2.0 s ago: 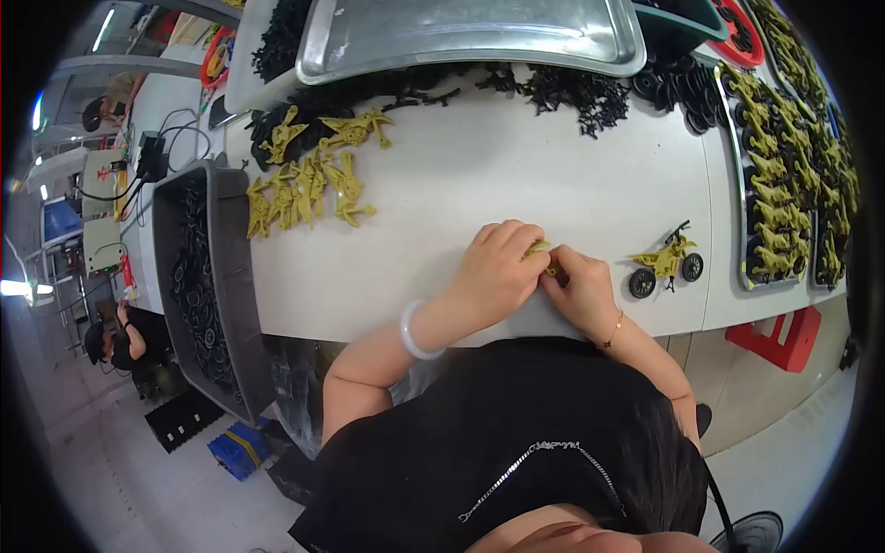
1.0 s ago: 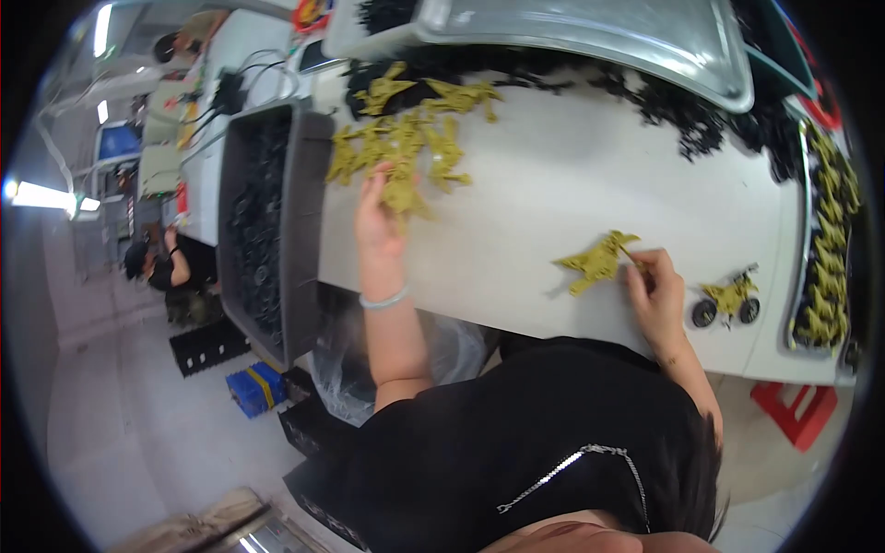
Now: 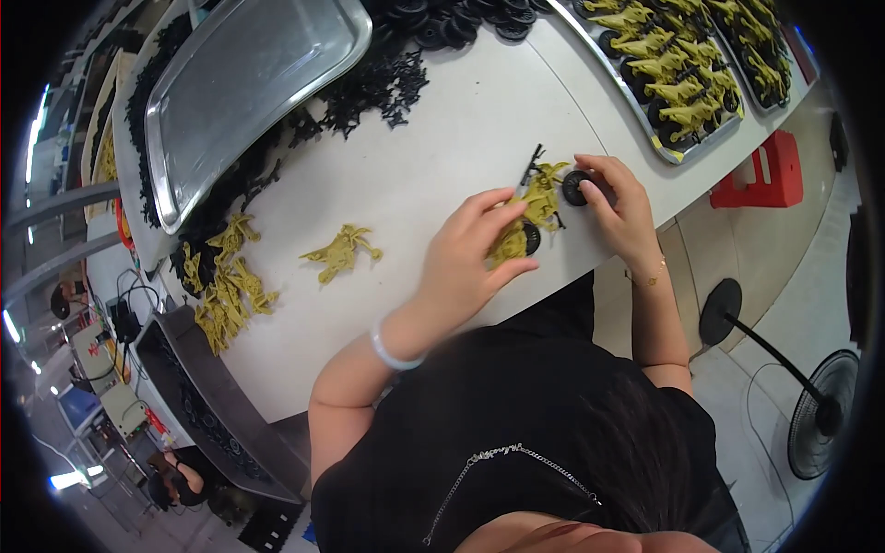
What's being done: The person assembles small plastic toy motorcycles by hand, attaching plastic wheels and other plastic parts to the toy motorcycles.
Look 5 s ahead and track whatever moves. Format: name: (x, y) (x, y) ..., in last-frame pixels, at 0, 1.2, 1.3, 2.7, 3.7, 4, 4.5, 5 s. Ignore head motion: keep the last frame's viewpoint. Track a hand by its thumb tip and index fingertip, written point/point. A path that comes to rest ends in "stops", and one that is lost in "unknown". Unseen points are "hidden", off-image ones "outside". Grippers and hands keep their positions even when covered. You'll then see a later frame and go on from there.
yellow toy motorcycle with black wheels: (543, 198) (527, 196) (525, 196) (470, 235) (503, 239) hidden hidden hidden
yellow motorcycle body half with fork: (340, 252) (340, 252) (340, 252) (340, 252) (340, 252) (366, 230) hidden hidden
yellow motorcycle cover half: (509, 242) (523, 205) (521, 204) (466, 233) (495, 245) hidden hidden hidden
left hand: (529, 267)/(518, 203) (518, 233)/(513, 198) (516, 230)/(513, 198) (483, 246)/(477, 222) (480, 279)/(468, 234) (366, 255)/(349, 210) (221, 305)/(201, 298) (248, 287)/(224, 285)
right hand: (585, 185)/(579, 161) (547, 227)/(556, 226) (544, 229)/(556, 230) (516, 260)/(517, 251) (535, 221)/(528, 204) (747, 38)/(742, 33) (714, 42)/(713, 27) (559, 104)/(545, 85)

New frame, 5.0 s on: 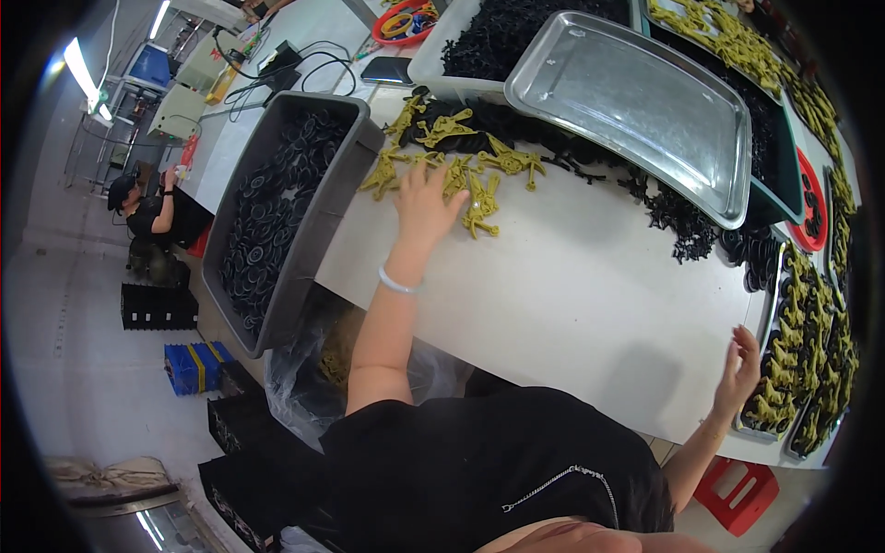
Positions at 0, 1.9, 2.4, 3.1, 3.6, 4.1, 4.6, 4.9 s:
yellow motorcycle body half with fork: (513, 160) (640, 330) (639, 331) (669, 314) (702, 302) (688, 300) stops
yellow motorcycle cover half: hidden (403, 113) (425, 115) (659, 303) (418, 259) (396, 252) stops
yellow motorcycle body half with fork: hidden (478, 206) (478, 206) (478, 206) (478, 206) (559, 261) (625, 361) (628, 363)
left hand: (459, 196)/(444, 170) (398, 121)/(398, 107) (422, 124)/(427, 105) (663, 338)/(670, 340) (424, 239)/(422, 222) (530, 285)/(537, 278) (644, 342)/(655, 328) (643, 350)/(661, 333)
right hand: (734, 345)/(739, 330) (662, 340)/(666, 343) (665, 344)/(669, 342) (661, 351)/(668, 353) (704, 339)/(706, 340) (670, 351)/(682, 333) (630, 356)/(637, 351) (642, 361)/(653, 345)

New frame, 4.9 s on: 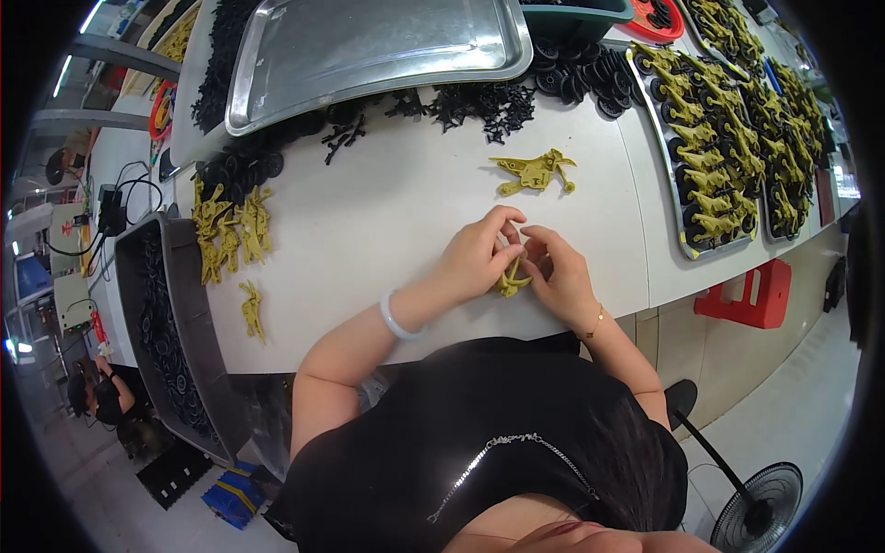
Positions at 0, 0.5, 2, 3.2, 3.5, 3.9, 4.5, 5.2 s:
yellow motorcycle body half with fork: (512, 275) (540, 254) (555, 211) (549, 221) stops
yellow motorcycle body half with fork: hidden hidden hidden (275, 219) (270, 221) (299, 242) (290, 219) (316, 254)
left hand: (516, 254)/(525, 226) (527, 254)/(531, 238) (265, 270)/(248, 253) (376, 211)/(369, 192) (280, 241)/(255, 225) (291, 266)/(298, 231) (299, 246)/(291, 220) (305, 274)/(299, 255)
right hand: (528, 263)/(527, 242) (530, 264)/(538, 253) (591, 215)/(600, 221) (593, 220)/(597, 220) (591, 215)/(593, 209) (590, 212)/(596, 214) (592, 212)/(598, 216) (571, 234)/(581, 234)

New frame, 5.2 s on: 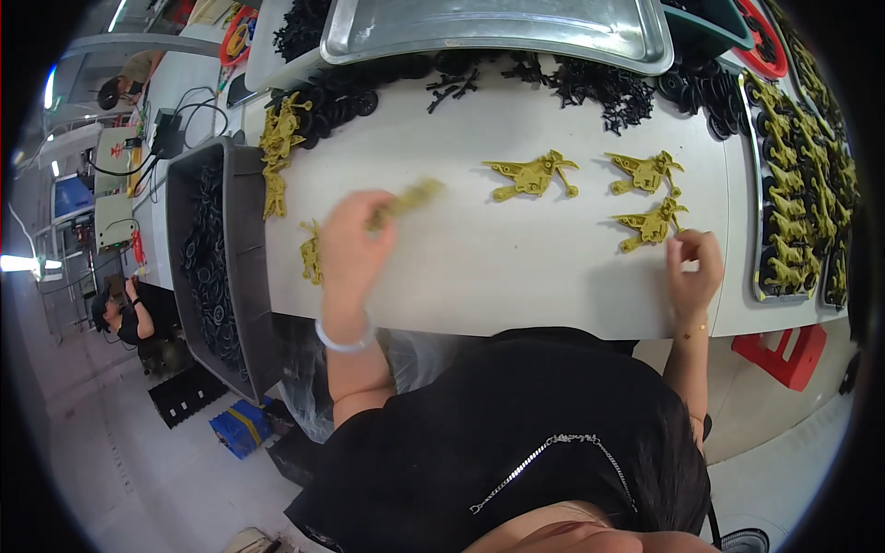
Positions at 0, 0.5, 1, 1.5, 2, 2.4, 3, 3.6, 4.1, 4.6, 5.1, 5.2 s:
yellow motorcycle body half with fork: (405, 203) (545, 236) (552, 240) (568, 239) (564, 230) stops
yellow motorcycle cover half: hidden hidden (426, 235) (343, 263) (343, 263) (343, 263) (343, 263) hidden hidden hidden hidden hidden
yellow motorcycle body half with fork: (274, 192) (274, 192) (274, 192) (276, 194) (435, 228) (551, 278) (526, 283) (470, 222) stops
yellow motorcycle cover half: hidden hidden hidden hidden hidden hidden hidden (330, 224) (314, 197) stops
left hand: (385, 223)/(382, 201) (564, 269)/(566, 259) (418, 226)/(416, 213) (288, 209)/(270, 195) (397, 275)/(394, 240) (538, 312)/(558, 289) (538, 313)/(544, 304) (310, 224)/(301, 213) (374, 257)/(336, 227) (310, 369)/(300, 361) (388, 372)/(384, 366) (382, 354)/(379, 349)
right hand: (665, 243)/(675, 244) (574, 277)/(587, 266) (584, 271)/(595, 274) (606, 264)/(613, 260) (581, 282)/(592, 265) (559, 312)/(569, 301) (561, 314)/(572, 315) (520, 255)/(522, 255) (540, 272)/(534, 261) (550, 267)/(541, 260) (530, 300)/(514, 305) (518, 304)/(502, 306)

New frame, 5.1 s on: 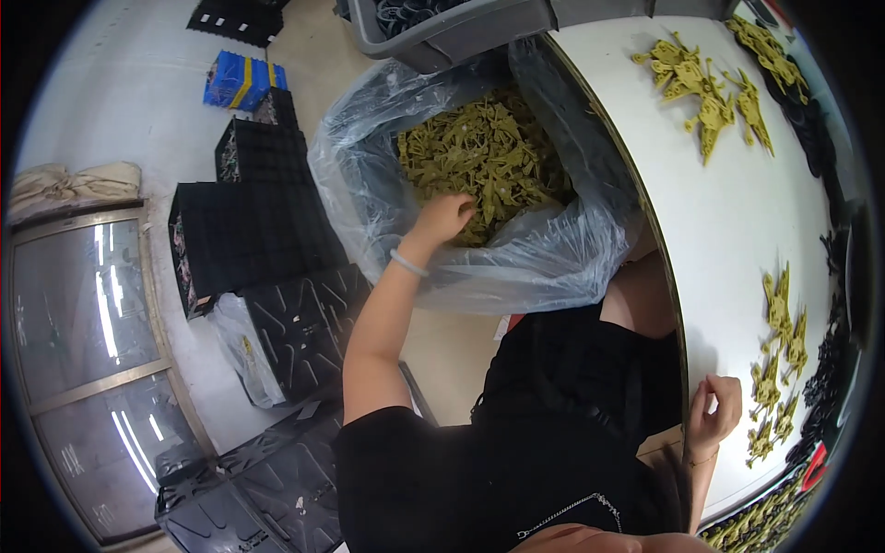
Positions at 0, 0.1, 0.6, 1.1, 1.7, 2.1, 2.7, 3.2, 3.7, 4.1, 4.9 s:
yellow motorcycle cover half: hidden hidden (504, 153) (663, 335) (739, 209) (711, 159) stops
yellow motorcycle body half: hidden hidden hidden (683, 345) (750, 338) (797, 72) hidden hidden hidden hidden hidden
black spoked toy wheel: hidden hidden hidden hidden hidden hidden hidden hidden (826, 163) (782, 246) (774, 293)
black spoked toy wheel: hidden hidden hidden hidden hidden hidden hidden (802, 447) (743, 436) (741, 425) (768, 357)
left hand: (472, 210)/(472, 199) (483, 190)/(483, 181) (509, 166)/(502, 147) (648, 335)/(687, 315) (744, 176)/(751, 174) (707, 122)/(711, 108) (802, 177)/(814, 174) (798, 156)/(806, 154) (806, 153)/(820, 138) (749, 232)/(775, 214) (740, 285)/(767, 271)
right hand: (710, 383)/(713, 377) (702, 372)/(704, 363) (696, 371)/(701, 360) (647, 360)/(684, 358) (759, 338)/(765, 354) unknown

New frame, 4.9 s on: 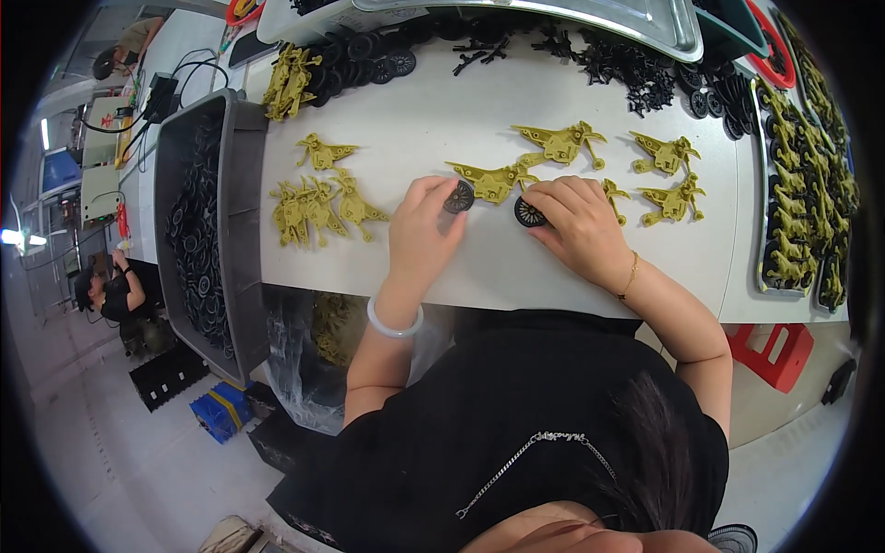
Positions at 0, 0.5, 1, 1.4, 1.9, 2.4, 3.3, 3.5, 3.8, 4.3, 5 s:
black spoked toy wheel: hidden hidden hidden (388, 75) (475, 160) (525, 159) (508, 156) (508, 156) (499, 153) (488, 150) (510, 146)
black spoked toy wheel: hidden hidden hidden (668, 86) (604, 148) (588, 161) (577, 161) (576, 163) (567, 156) (561, 151) (578, 164)
left hand: (461, 216)/(454, 180) (449, 225)/(445, 190) (404, 100)/(405, 73) (396, 84)/(396, 63) (481, 179)/(478, 144) (530, 178)/(534, 150) (512, 175)/(516, 152) (512, 175)/(516, 153) (507, 175)/(509, 153) (504, 169)/(505, 149) (402, 93)/(392, 77)
right hand: (537, 233)/(530, 201) (529, 240)/(518, 208) (671, 93)/(674, 77) (680, 102)/(686, 99) (620, 165)/(621, 125) (597, 180)/(595, 148) (589, 180)/(590, 152) (587, 182)/(589, 151) (580, 175)/(594, 150) (581, 177)/(586, 145) (708, 132)/(713, 121)

